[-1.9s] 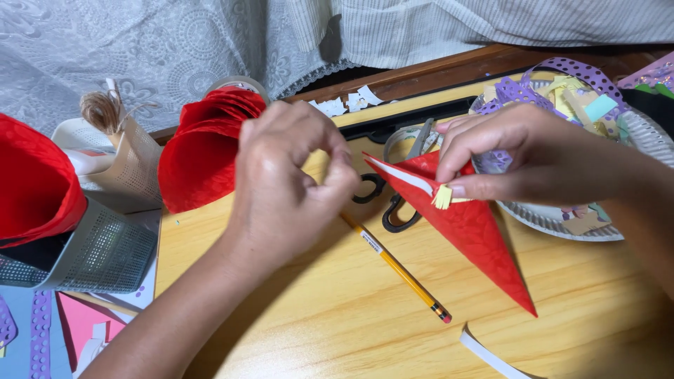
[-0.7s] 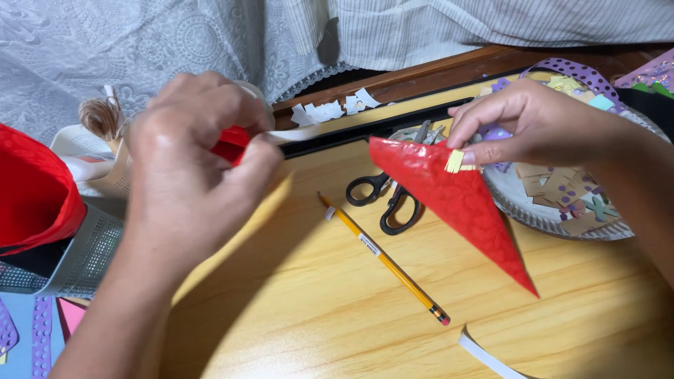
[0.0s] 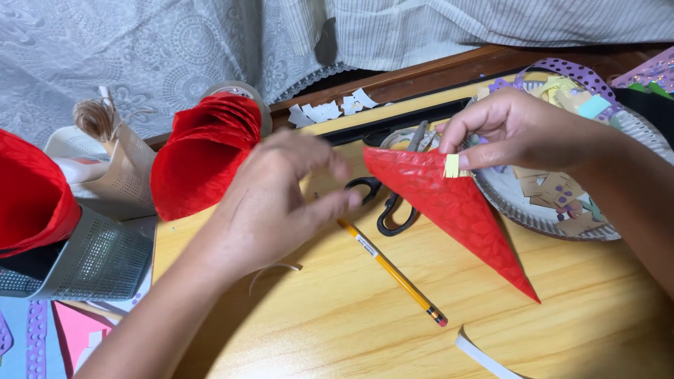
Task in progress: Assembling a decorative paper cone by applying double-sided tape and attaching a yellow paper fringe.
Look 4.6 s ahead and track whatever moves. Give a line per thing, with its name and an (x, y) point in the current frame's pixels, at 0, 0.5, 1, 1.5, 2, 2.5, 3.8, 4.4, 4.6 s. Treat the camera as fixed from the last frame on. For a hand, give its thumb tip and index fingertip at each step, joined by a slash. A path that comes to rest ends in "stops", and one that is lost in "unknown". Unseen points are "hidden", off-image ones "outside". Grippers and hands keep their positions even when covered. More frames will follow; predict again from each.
red paper cone: (455, 208) (439, 193) (428, 223) (421, 228) (422, 230) (433, 233) (421, 234) (424, 232) (416, 236)
short yellow paper fringe: (454, 166) (444, 151) (429, 182) (430, 187) (428, 192) (430, 189) (424, 192) (425, 187) (422, 193)
left hand: (362, 198)/(342, 185) (390, 203)/(390, 221) (366, 166)/(346, 103) (360, 183)/(348, 112) (362, 187)/(355, 113) (368, 191)/(363, 119) (361, 189)/(357, 121) (361, 186)/(356, 123) (358, 181)/(350, 125)
right hand: (456, 164)/(443, 161) (447, 150)/(436, 148) (431, 182)/(418, 175) (434, 186)/(419, 179) (423, 188)/(421, 191) (423, 184)/(424, 188) (422, 180)/(418, 188) (420, 195)/(422, 194) (445, 141)/(427, 177)

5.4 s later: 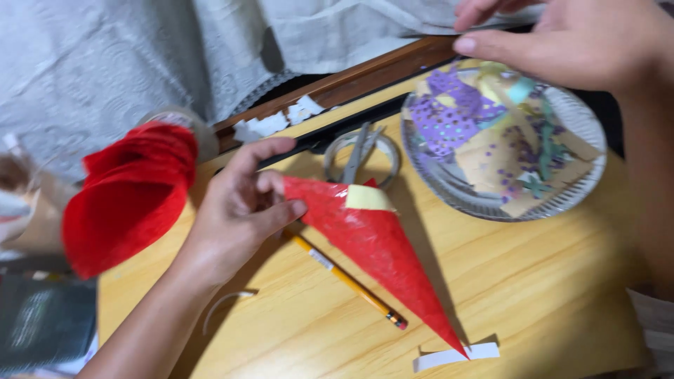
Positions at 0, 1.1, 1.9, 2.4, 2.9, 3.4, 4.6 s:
red paper cone: (377, 244) (411, 215) (424, 189) (424, 190) (415, 198) stops
short yellow paper fringe: (369, 198) (399, 183) (411, 208) (406, 210) hidden hidden hidden
long yellow paper fringe: hidden hidden hidden hidden hidden (491, 80) (516, 61)
left hand: (302, 207)/(294, 148) (328, 211)/(322, 153) (322, 206)/(312, 147) (380, 149)/(348, 108) (368, 175)/(352, 118) (367, 178)/(353, 121) (371, 173)/(356, 119)
right hand: (461, 41)/(465, 33) (489, 81)/(489, 75) (488, 93)/(488, 101) (484, 102)/(460, 87) (482, 70)/(471, 51) (515, 65)/(498, 71) (522, 49)/(509, 42)

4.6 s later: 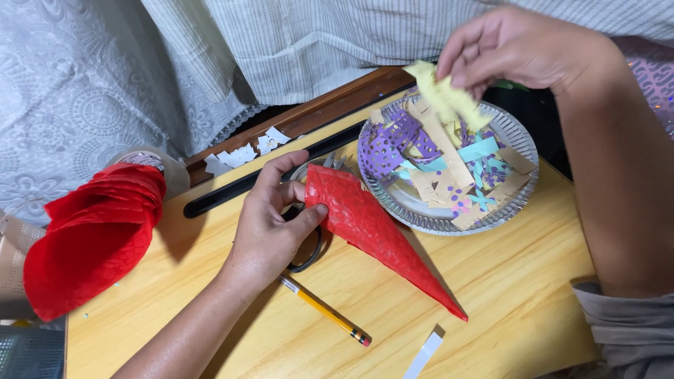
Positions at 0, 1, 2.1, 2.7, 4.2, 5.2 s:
red paper cone: (366, 224) (369, 225) (381, 234) (381, 234) (381, 234) (393, 259)
long yellow paper fringe: (448, 95) (497, 87) (443, 127) (447, 131) (318, 210) (303, 248)
left hand: (325, 206)/(308, 157) (324, 196)/(306, 154) (417, 98)/(429, 109) (439, 111)/(456, 117) (298, 202)/(293, 208) (290, 239)/(278, 247)
right hand: (452, 84)/(441, 78) (484, 73)/(466, 75) (465, 71)/(444, 52) (477, 80)/(457, 77) (370, 165)/(357, 179) (367, 221)/(315, 188)

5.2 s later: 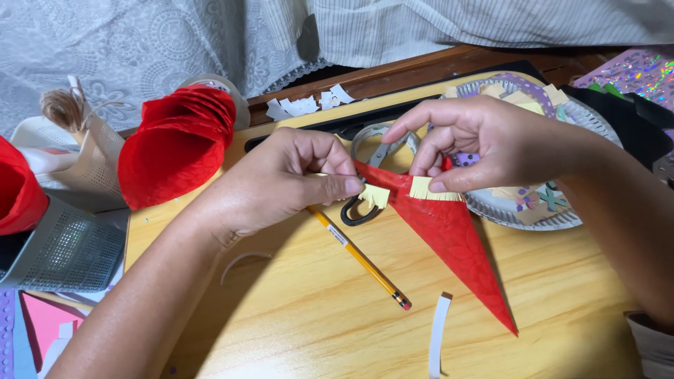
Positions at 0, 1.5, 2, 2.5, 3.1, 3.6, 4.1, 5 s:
red paper cone: (448, 232) (446, 217) (442, 204) (453, 188) (455, 193) (455, 204) (455, 210) (446, 232)
short yellow paper fringe: (432, 189) (418, 183) (430, 170) (445, 150) (442, 153) (441, 167) (441, 180) (419, 202)
long yellow paper fringe: (374, 196) (362, 187) (377, 181) (361, 232) (324, 250) (373, 256) (356, 235) (382, 203)
left hand: (361, 185)/(349, 189) (370, 186)/(358, 187) (367, 184)/(373, 164) (323, 230)/(318, 234) (323, 225)/(335, 236) (340, 236)/(355, 229) (370, 229)/(365, 223) (378, 198)/(362, 213)
right hand: (435, 187)/(390, 144) (415, 180)/(421, 167) (424, 157)/(423, 158) (434, 141)/(429, 133) (434, 150)/(429, 134) (433, 161)/(425, 148) (438, 179)/(425, 155) (416, 196)/(403, 179)

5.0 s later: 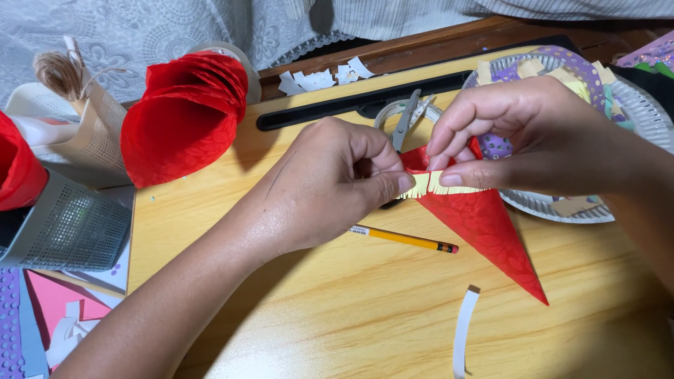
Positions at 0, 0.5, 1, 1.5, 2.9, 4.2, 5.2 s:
red paper cone: (479, 219) (481, 219) (480, 225) (483, 226) (488, 213) stops
short yellow paper fringe: (453, 186) (455, 186) (459, 188) (465, 187) (456, 179) (466, 175) (464, 179)
long yellow paper fringe: (415, 186) (419, 186) (419, 188) (424, 188) (418, 175) (400, 159) (400, 163)
left hand: (409, 180)/(391, 197) (411, 179)/(392, 198) (409, 181)/(387, 199) (410, 183)/(391, 198) (402, 172)/(379, 196) (370, 148)/(365, 157) (373, 148)/(364, 159)
right hand: (450, 180)/(436, 160) (447, 183)/(436, 161) (443, 168)/(430, 160) (468, 160)/(425, 145) (450, 161)/(421, 113) (460, 158)/(454, 164) (460, 163)/(450, 175)

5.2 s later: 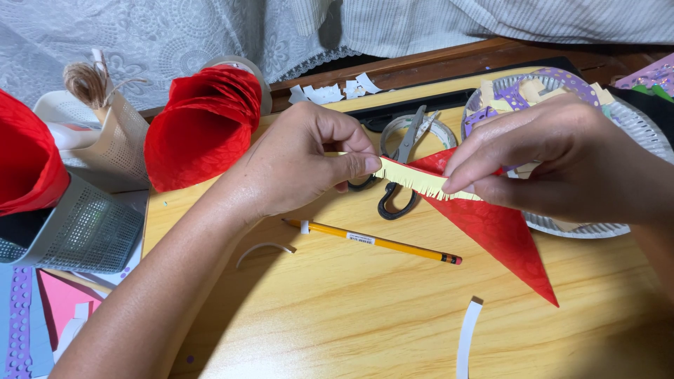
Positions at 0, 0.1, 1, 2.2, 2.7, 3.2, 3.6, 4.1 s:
long yellow paper fringe: (409, 178) (409, 178) (407, 175) (411, 180) (408, 181) (408, 189) (406, 191) (404, 195)
left hand: (382, 163)/(373, 173) (381, 163)/(374, 172) (380, 160)/(371, 173) (386, 175)/(377, 186) (384, 178)/(373, 187) (389, 188)/(378, 195) (390, 193)/(378, 198) (390, 200)/(381, 204)
right hand: (466, 180)/(457, 191) (465, 179)/(457, 192) (471, 176)/(453, 193) (477, 178)/(448, 187) (476, 180)/(441, 186) (470, 182)/(436, 194) (468, 183)/(428, 195) (470, 188)/(427, 197)

